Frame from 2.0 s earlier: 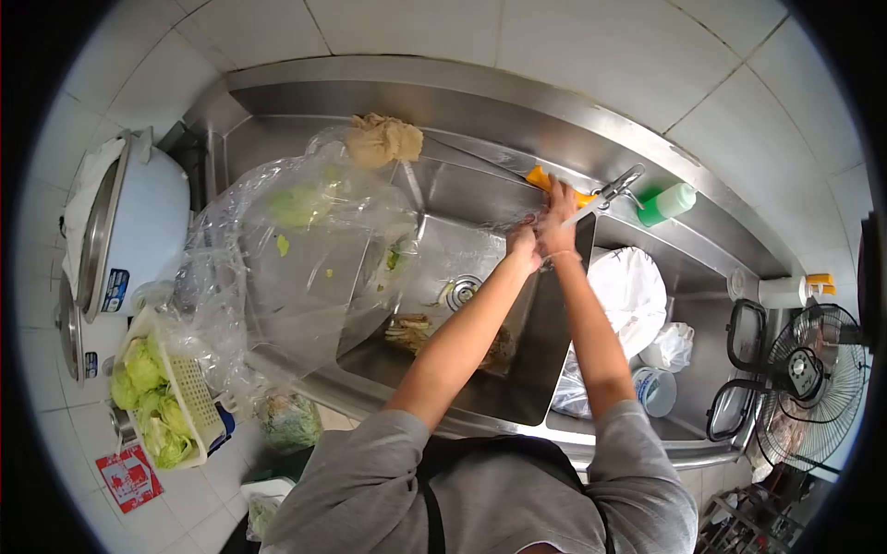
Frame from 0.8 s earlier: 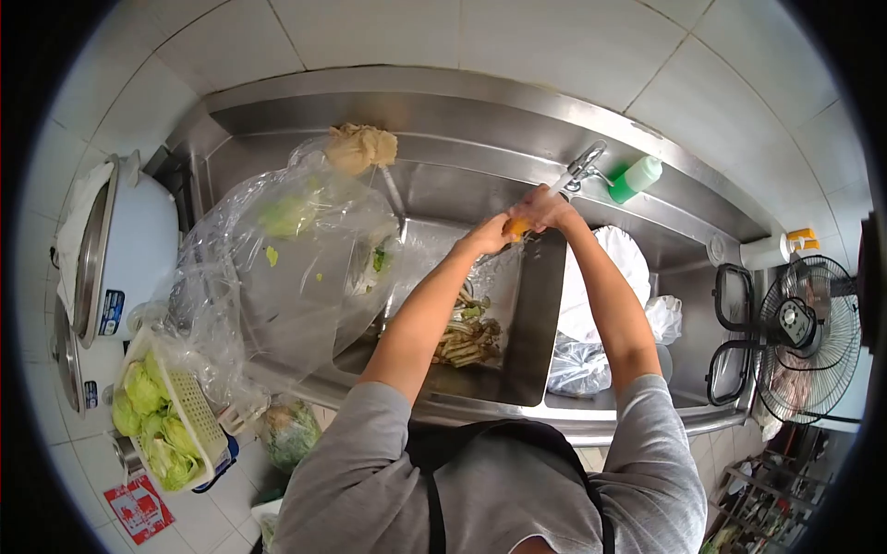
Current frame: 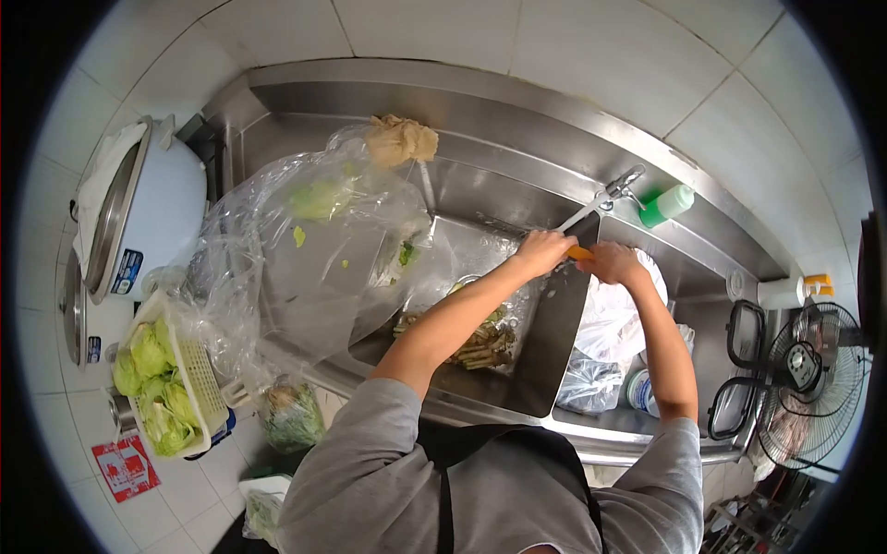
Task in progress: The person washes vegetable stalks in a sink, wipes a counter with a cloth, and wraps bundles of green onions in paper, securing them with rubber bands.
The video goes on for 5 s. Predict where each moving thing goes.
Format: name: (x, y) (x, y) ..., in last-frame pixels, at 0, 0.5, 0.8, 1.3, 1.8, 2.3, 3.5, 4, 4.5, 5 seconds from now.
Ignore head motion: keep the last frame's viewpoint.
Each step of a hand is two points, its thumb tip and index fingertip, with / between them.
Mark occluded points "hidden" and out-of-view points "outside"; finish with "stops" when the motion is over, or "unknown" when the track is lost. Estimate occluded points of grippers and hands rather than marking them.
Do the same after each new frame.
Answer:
orange-handled knife: (570, 251) (582, 222) (542, 186) (533, 169) stops
beige cloth: (401, 140) (402, 136) (405, 138) (484, 221) (545, 225) (561, 244) hidden hidden (357, 132) (357, 132)
large clear plastic bag with lettuce scraps: (308, 252) (308, 252) (308, 252) (308, 252) (308, 252) (308, 252) (308, 252) (308, 252) (308, 252) (310, 282)
left hand: (564, 252)/(570, 237) (428, 158)/(429, 154) (403, 147)/(394, 135) (495, 170)/(486, 169) (555, 211)/(563, 218) (575, 226)/(578, 219) (531, 345)/(516, 348) (514, 338)/(509, 332) (254, 310)/(243, 255) (314, 315)/(313, 287)
right hand: (581, 263)/(594, 253) (613, 255)/(620, 231) (575, 210)/(580, 186) (564, 210)/(570, 199) (561, 214)/(556, 213) (658, 189)/(643, 184) (489, 294)/(474, 284) (460, 290)/(461, 286) (337, 175)/(334, 143) (331, 329)/(319, 297)

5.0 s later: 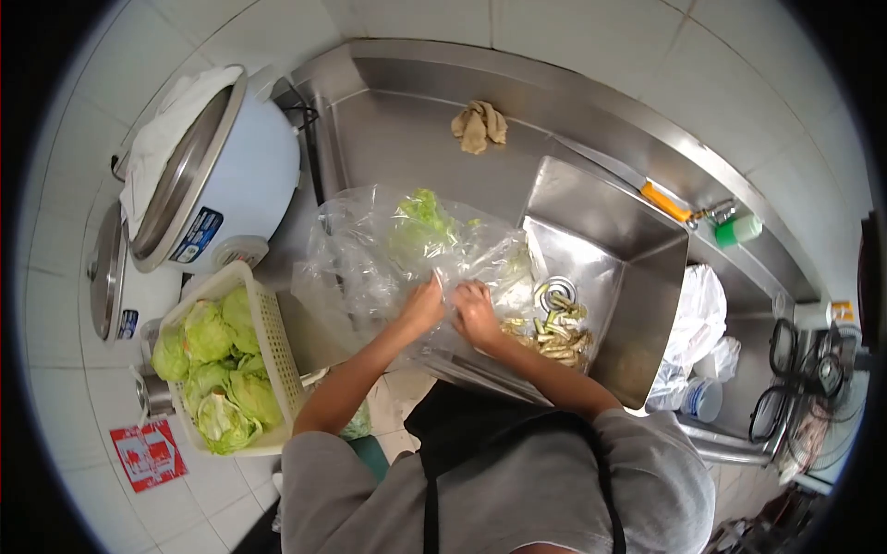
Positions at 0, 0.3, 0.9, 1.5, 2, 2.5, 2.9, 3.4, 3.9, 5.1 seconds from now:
large clear plastic bag with lettuce scraps: (416, 270) (431, 223) (592, 239) (748, 500) (723, 490) (683, 452) (694, 476) (708, 501) hidden hidden
translucent trash bag: hidden hidden (710, 483) hidden hidden (700, 459) (709, 482) (713, 500) (710, 479) hidden
left hand: (438, 305)/(437, 275) (486, 247)/(478, 190) (643, 250)/(645, 225) (719, 497)/(721, 497) (664, 491)/(666, 490) (670, 464)/(670, 459) (687, 482)/(686, 479) (704, 501)/(703, 496) (687, 490)/(688, 483) (731, 541)/(731, 538)
right hand: (454, 320)/(446, 286) (508, 216)/(502, 190) (633, 247)/(662, 222) (749, 534)/(760, 536) (720, 514)/(720, 518) (680, 469)/(686, 469) (704, 467)/(701, 470) outside outside outside

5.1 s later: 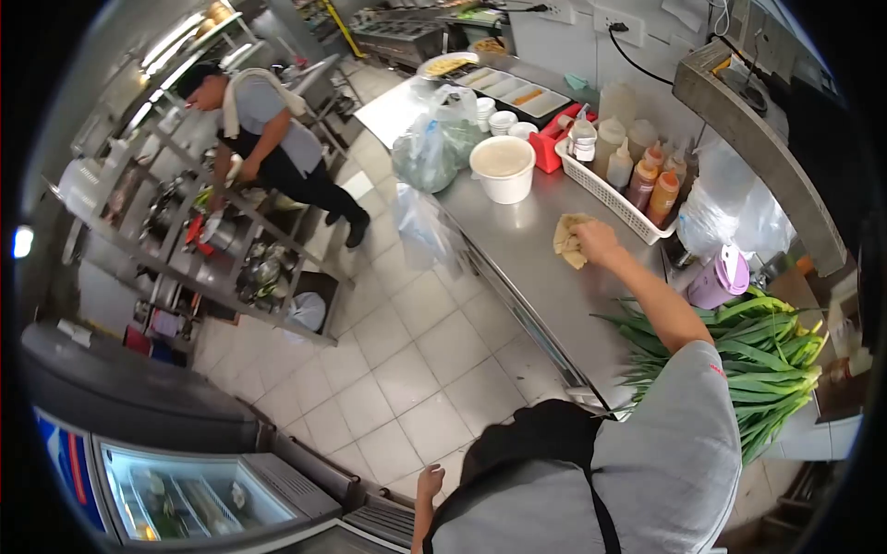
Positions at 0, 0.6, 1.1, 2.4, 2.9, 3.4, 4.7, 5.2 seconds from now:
beige cloth: (570, 240) (553, 46) (539, 65) (539, 65) (539, 65) (539, 65) hidden hidden
plastic bag of green vegetables: (434, 144) (434, 144) (433, 145) (408, 104) (408, 104) (408, 104) hidden hidden
dark-handled knife: hidden hidden hidden hidden (521, 31) (483, 33) hidden hidden
left hand: (444, 467)/(439, 463) (385, 318)/(385, 314) (446, 137)/(441, 124) (396, 82)/(380, 71) (387, 146)/(386, 133) (415, 150)/(421, 147) (475, 539)/(477, 545) outside/(596, 553)
right hand: (584, 239)/(576, 231) (540, 34)/(553, 30) (529, 89)/(538, 87) (580, 138)/(592, 132) (525, 50)/(528, 50) (504, 79)/(514, 84) (623, 527)/(636, 522) (456, 533)/(454, 536)

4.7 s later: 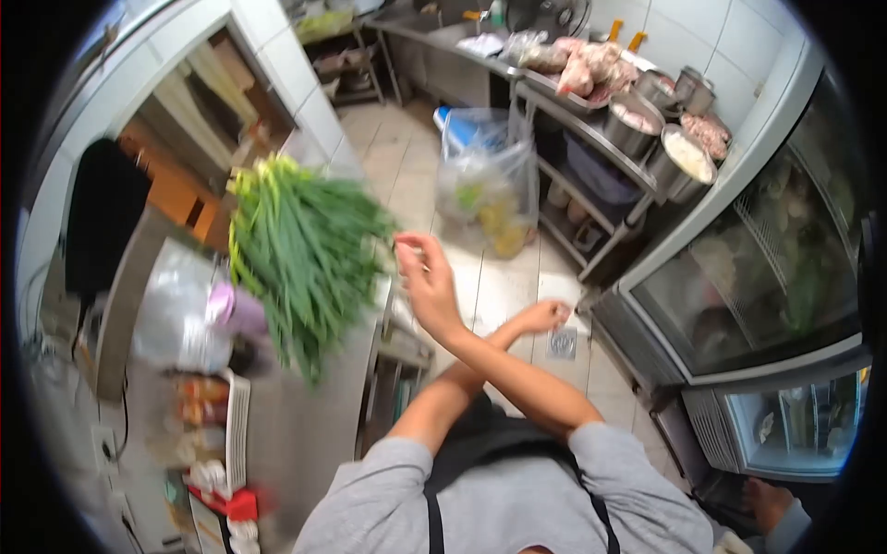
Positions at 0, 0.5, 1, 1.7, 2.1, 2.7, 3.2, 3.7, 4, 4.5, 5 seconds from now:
beige cloth: hidden (428, 7) (428, 7) (428, 7) (428, 7) (428, 7) (428, 7) (399, 17) (382, 16) (402, 8) (403, 31)
left hand: (562, 317)/(567, 308) (495, 219)/(496, 220) (438, 182)/(438, 186) (368, 138)/(369, 141) (367, 104)/(368, 107) (344, 107)/(344, 109) (343, 50)/(344, 55) (349, 34)/(350, 36) (372, 11)/(376, 13) (398, 3)/(399, 2) (404, 19)/(405, 20)
right hand: (387, 255)/(382, 247) (596, 321)/(600, 319) (538, 192)/(544, 194) (423, 32)/(424, 30) (428, 27)/(433, 25) (396, 19)/(397, 18) (422, 12)/(423, 8) (398, 16)/(398, 16) (384, 15)/(386, 15) (404, 6)/(404, 6) (408, 29)/(413, 31)

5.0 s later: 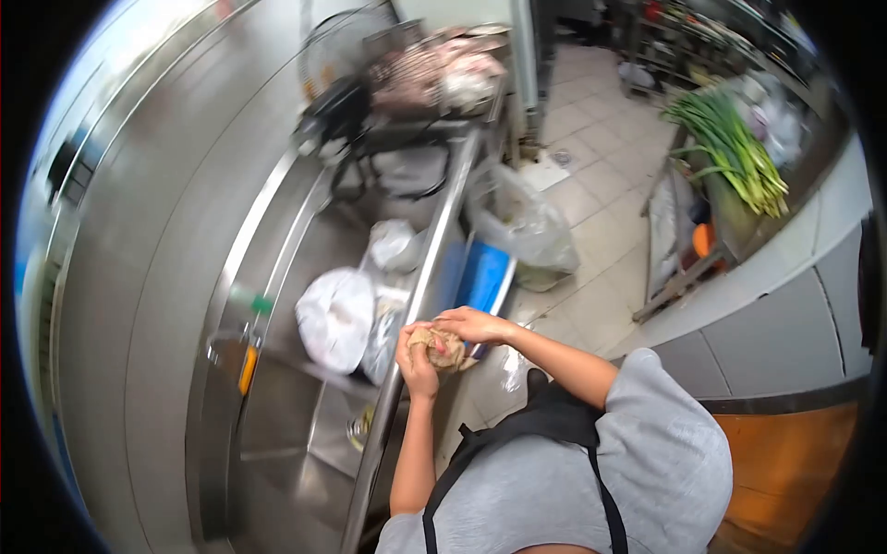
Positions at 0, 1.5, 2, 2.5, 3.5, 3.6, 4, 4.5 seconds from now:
beige cloth: (439, 348) (795, 246) (769, 121) (736, 116) (754, 113) (750, 107) (749, 101) (745, 89)
white lidded tub: hidden (754, 93) (754, 93) (754, 93) (754, 93) (754, 93) (755, 92) (750, 69)
left hand: (416, 338)/(424, 325) (651, 139)/(652, 140) (619, 115)/(617, 117) (619, 75)/(619, 78) (708, 61)/(709, 65) (726, 65)/(726, 70) (754, 80)/(753, 84) (747, 60)/(745, 61)
right hand: (439, 320)/(431, 323) (794, 242)/(801, 250) (773, 118)/(773, 117) (733, 105)/(740, 114) (753, 108)/(758, 112) (751, 103)/(756, 106) (748, 97)/(753, 100) (744, 85)/(749, 88)

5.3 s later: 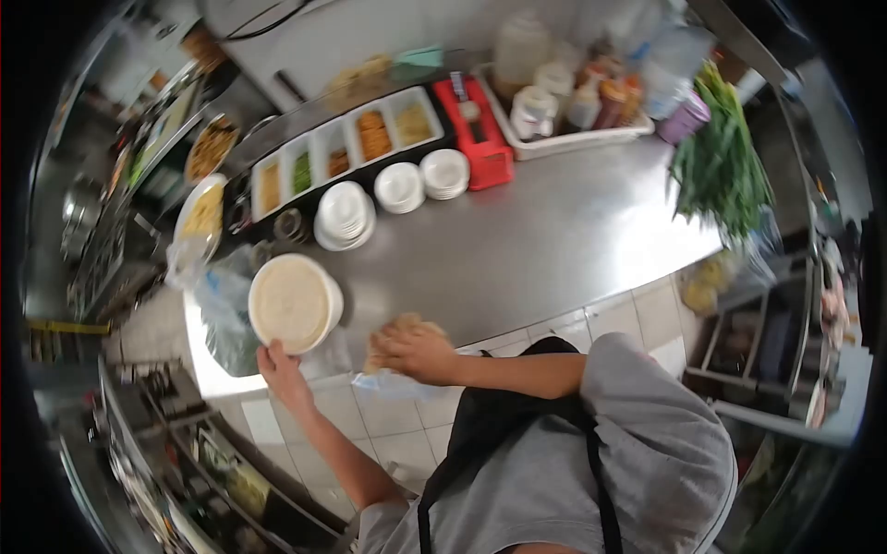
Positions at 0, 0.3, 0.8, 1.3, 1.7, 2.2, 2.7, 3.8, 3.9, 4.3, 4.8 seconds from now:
beige cloth: (402, 337) (667, 270) (660, 175) (733, 245) (671, 262) (623, 242) (609, 243) hidden hidden hidden hidden
white lidded tub: (295, 305) (321, 297) (341, 289) stops
left hand: (270, 338)/(277, 338) (296, 326)/(301, 328) (349, 364)/(356, 359) (519, 276)/(507, 267) (645, 241)/(643, 236) (610, 228)/(618, 236) (597, 204)/(586, 188) (653, 249)/(634, 236) (653, 250)/(632, 239) (650, 231)/(629, 219) (650, 215)/(642, 219)
right hand: (402, 351)/(389, 340) (638, 274)/(632, 262) (631, 162)/(637, 151) (723, 252)/(725, 239) (666, 267)/(662, 240) (646, 261)/(639, 238) (620, 255)/(616, 234) (734, 114)/(733, 115) (722, 120)/(722, 120) (742, 100)/(743, 100) (812, 135)/(811, 130)

